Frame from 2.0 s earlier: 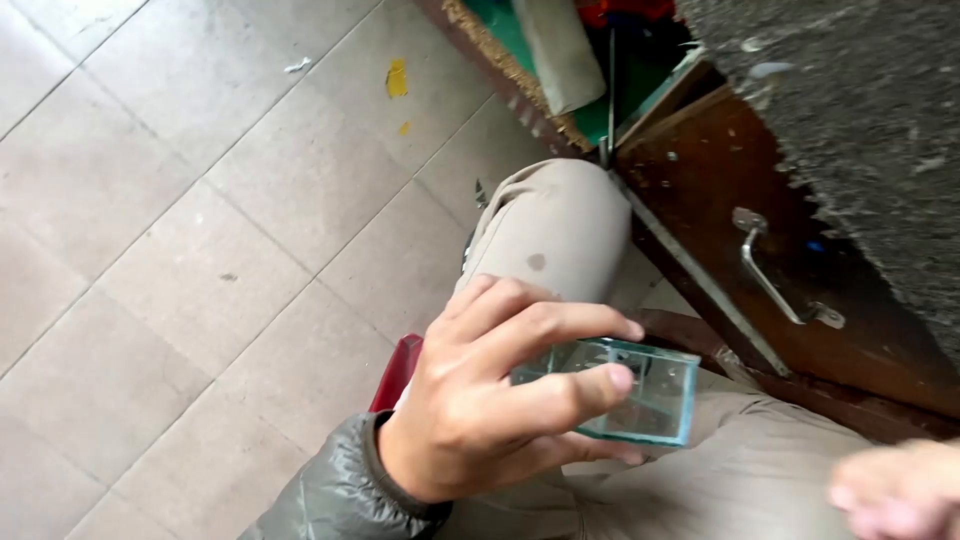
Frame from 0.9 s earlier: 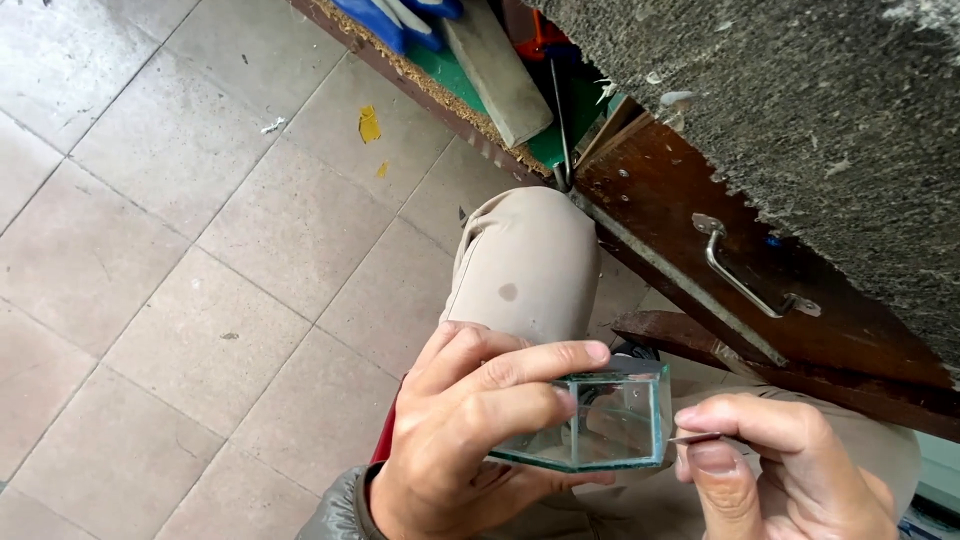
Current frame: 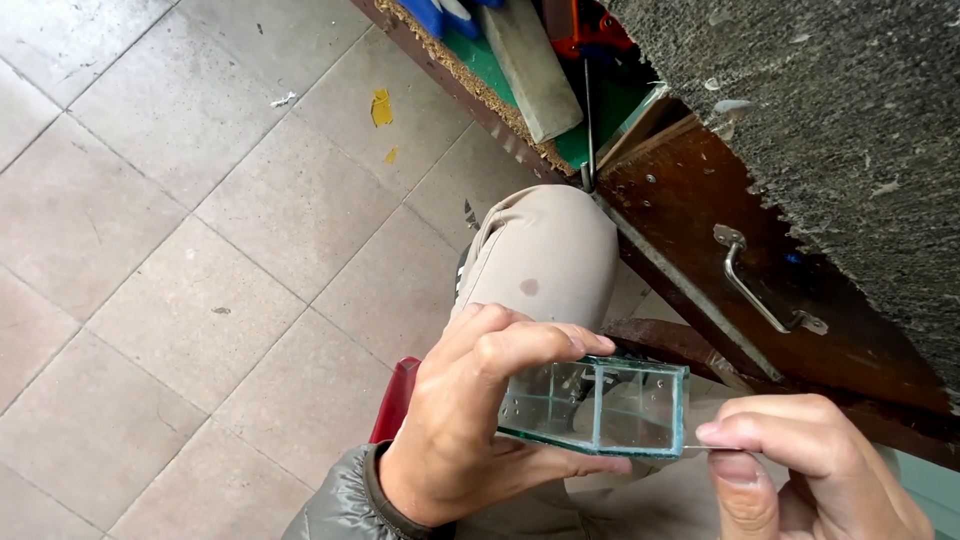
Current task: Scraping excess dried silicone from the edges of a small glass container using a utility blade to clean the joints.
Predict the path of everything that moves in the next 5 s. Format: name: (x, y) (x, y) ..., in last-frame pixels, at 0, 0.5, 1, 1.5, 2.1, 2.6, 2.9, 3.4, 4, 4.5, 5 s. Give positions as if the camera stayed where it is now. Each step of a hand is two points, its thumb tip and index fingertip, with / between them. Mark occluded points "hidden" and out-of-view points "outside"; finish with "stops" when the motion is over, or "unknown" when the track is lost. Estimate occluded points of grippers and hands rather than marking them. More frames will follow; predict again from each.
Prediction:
small faceted glass container: (588, 402) (585, 401) (588, 395) (623, 380) (627, 388) stops
thin metal utility blade: (705, 447) (678, 456) (665, 470) (708, 470) (696, 445) (685, 453) (700, 441) (693, 448) (696, 451) (689, 451) (678, 466)
left hand: (634, 470)/(567, 352) (632, 465)/(594, 343) (630, 455)/(592, 341) (603, 418)/(615, 402) (629, 434)/(614, 415) (626, 432)/(614, 422) (636, 441)/(615, 421) (632, 444)/(612, 422) (633, 437)/(614, 418) stops
right hand: (731, 424)/(707, 425) (695, 440)/(684, 432) (687, 468)/(684, 446) (750, 459)/(718, 470) (731, 444)/(709, 451) (726, 451)/(704, 457) (737, 439)/(717, 449) (729, 444)/(707, 453) (728, 450)/(705, 456) (725, 448)/(699, 458) (720, 473)/(688, 477)

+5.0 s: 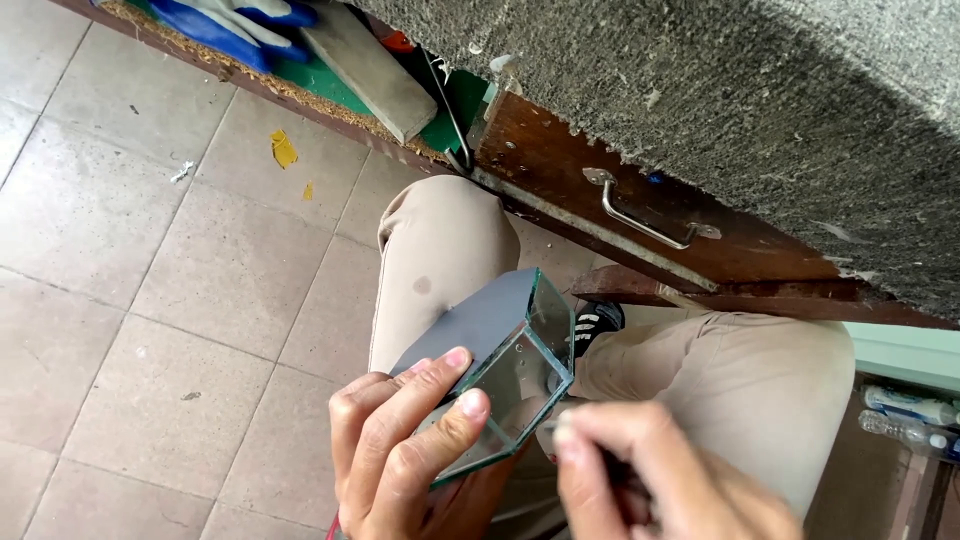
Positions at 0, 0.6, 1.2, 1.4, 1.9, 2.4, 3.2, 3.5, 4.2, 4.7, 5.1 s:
thin metal utility blade: (554, 424) (553, 422) (601, 399) (591, 423) (549, 424) (541, 434) (543, 429) (550, 426) (538, 436) stops
left hand: (501, 413)/(478, 404) (493, 410)/(480, 402) (514, 413)/(478, 402) (518, 407)/(475, 398) (532, 427)/(479, 394) (522, 434)/(483, 389) (531, 416)/(479, 394) (540, 418)/(484, 395) (529, 426)/(482, 391) (536, 430)/(481, 392) (539, 431)/(485, 397)
right hand: (589, 418)/(567, 431) (594, 414)/(568, 430) (630, 385)/(615, 397) (623, 404)/(612, 399) (584, 420)/(562, 415) (599, 423)/(555, 429) (609, 412)/(560, 423) (599, 399)/(566, 420) (582, 408)/(552, 430) (567, 407)/(554, 425) (569, 398)/(555, 424)

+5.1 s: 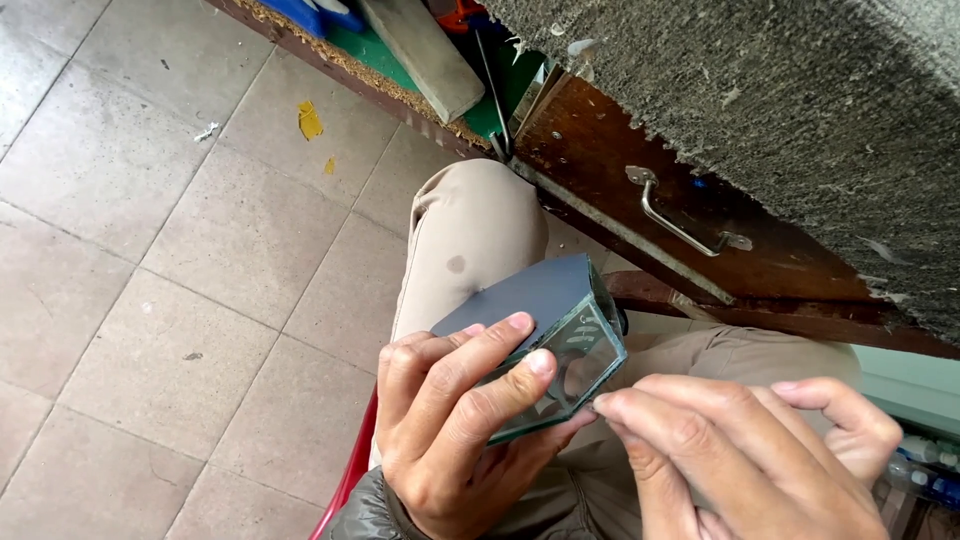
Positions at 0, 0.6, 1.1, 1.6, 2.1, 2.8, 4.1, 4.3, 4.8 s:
small faceted glass container: (533, 347) (529, 348) (532, 347) (532, 349) (535, 351) (536, 311) hidden hidden hidden
thin metal utility blade: (591, 407) (586, 412) (601, 400) (596, 411) (618, 399) (800, 264) hidden hidden hidden
left hand: (592, 405)/(543, 366) (588, 407)/(542, 372) (594, 402)/(544, 370) (591, 402)/(544, 369) (595, 402)/(548, 369) (583, 311)/(544, 282) unknown
right hand: (626, 376)/(607, 402) (640, 375)/(601, 397) (634, 372)/(611, 391) (625, 379)/(602, 400) (651, 381)/(626, 388) (848, 255)/(815, 277) unknown

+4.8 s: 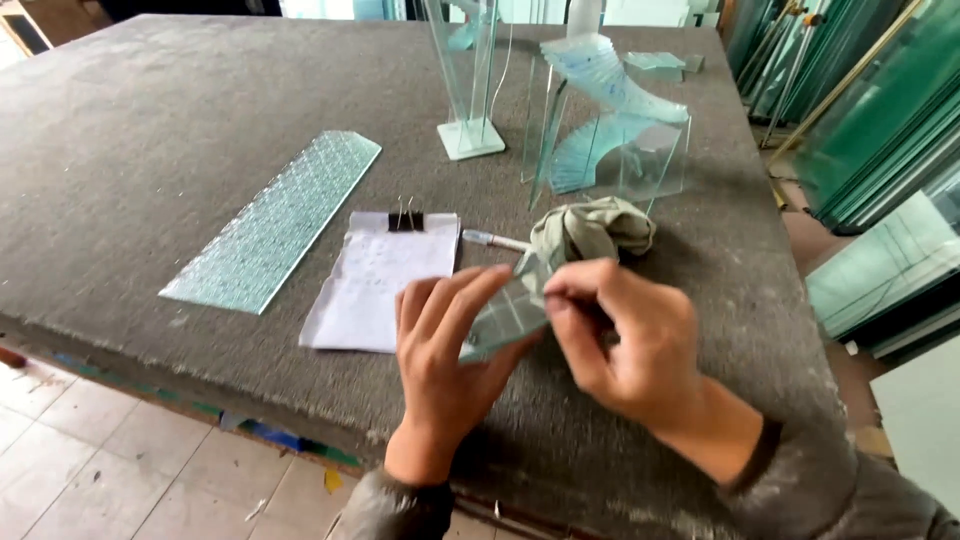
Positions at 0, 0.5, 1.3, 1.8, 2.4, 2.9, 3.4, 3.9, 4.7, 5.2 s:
small faceted glass container: (506, 307) (510, 294) (500, 305) (480, 291) (480, 290) (485, 289) stops
thin metal utility blade: (550, 297) (533, 275) (538, 281) (520, 328) (535, 327) (541, 308) (542, 303) (549, 308) (532, 202) (487, 170)
left hand: (540, 324)/(507, 275) (535, 314)/(503, 265) (534, 328)/(487, 274) (509, 305)/(465, 271) (518, 310)/(471, 278) (510, 300)/(474, 276) (520, 303)/(471, 269) (527, 307)/(477, 271) (518, 300)/(460, 257) (517, 308)/(466, 264)
right hand: (558, 301)/(554, 297) (546, 277)/(538, 274) (551, 278)/(542, 280) (536, 314)/(538, 335) (550, 314)/(552, 330) (556, 299)/(561, 319) (557, 305)/(567, 321) (562, 317)/(567, 319) (546, 200)/(544, 209) (490, 173)/(493, 181)

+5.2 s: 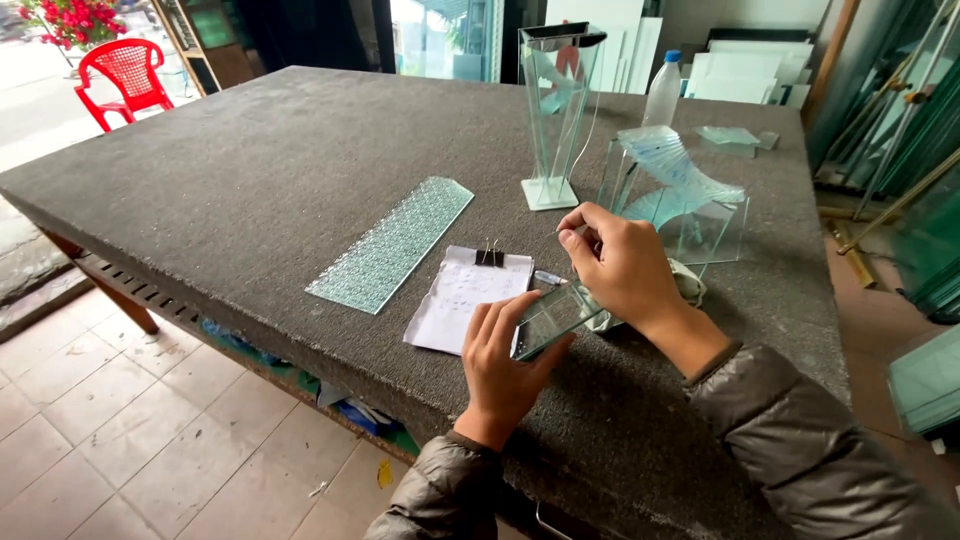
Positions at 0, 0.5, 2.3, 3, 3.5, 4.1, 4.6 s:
small faceted glass container: (550, 320) (506, 280) (522, 287) (521, 295) (511, 292) (516, 286) (511, 282)
thin metal utility blade: (561, 231) (568, 267) hidden hidden hidden hidden hidden
left hand: (571, 331)/(539, 295) (525, 286)/(494, 261) (535, 297)/(514, 275) (532, 309)/(506, 285) (530, 305)/(534, 297) (529, 294)/(533, 306) (511, 292)/(504, 301)
right hand: (563, 233)/(564, 239) (576, 272)/(574, 270) (562, 314)/(566, 326) unknown

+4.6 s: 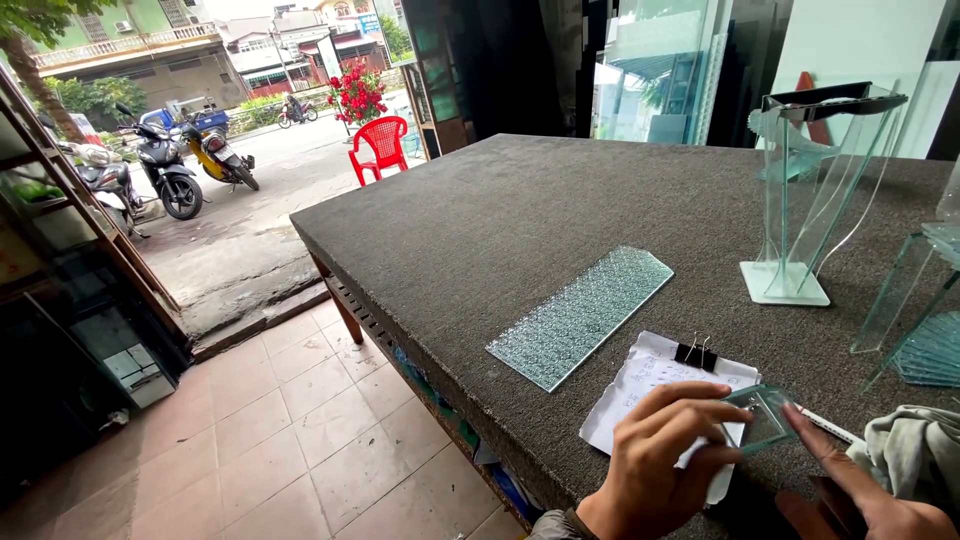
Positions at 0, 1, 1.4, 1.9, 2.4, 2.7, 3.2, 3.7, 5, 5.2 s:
small faceted glass container: (738, 428) (714, 420) (732, 439) (735, 448) stops
thin metal utility blade: hidden hidden (830, 487) (793, 496) (795, 491) (807, 489) (793, 495) (792, 496) (778, 503) (778, 504)
left hand: (740, 446)/(721, 447) (747, 451)/(682, 400) (754, 465)/(706, 417) (758, 476)/(710, 431) (760, 477)/(713, 435) (761, 481)/(715, 437) (761, 479)/(715, 438) stops
right hand: (786, 490)/(796, 403) (781, 501)/(780, 408) (836, 498)/(840, 506) (801, 502)/(802, 521) (806, 499)/(810, 525) (816, 497)/(819, 519) (805, 503)/(810, 526) (799, 502)/(808, 525) (788, 513)/(794, 534) (788, 513)/(794, 534)

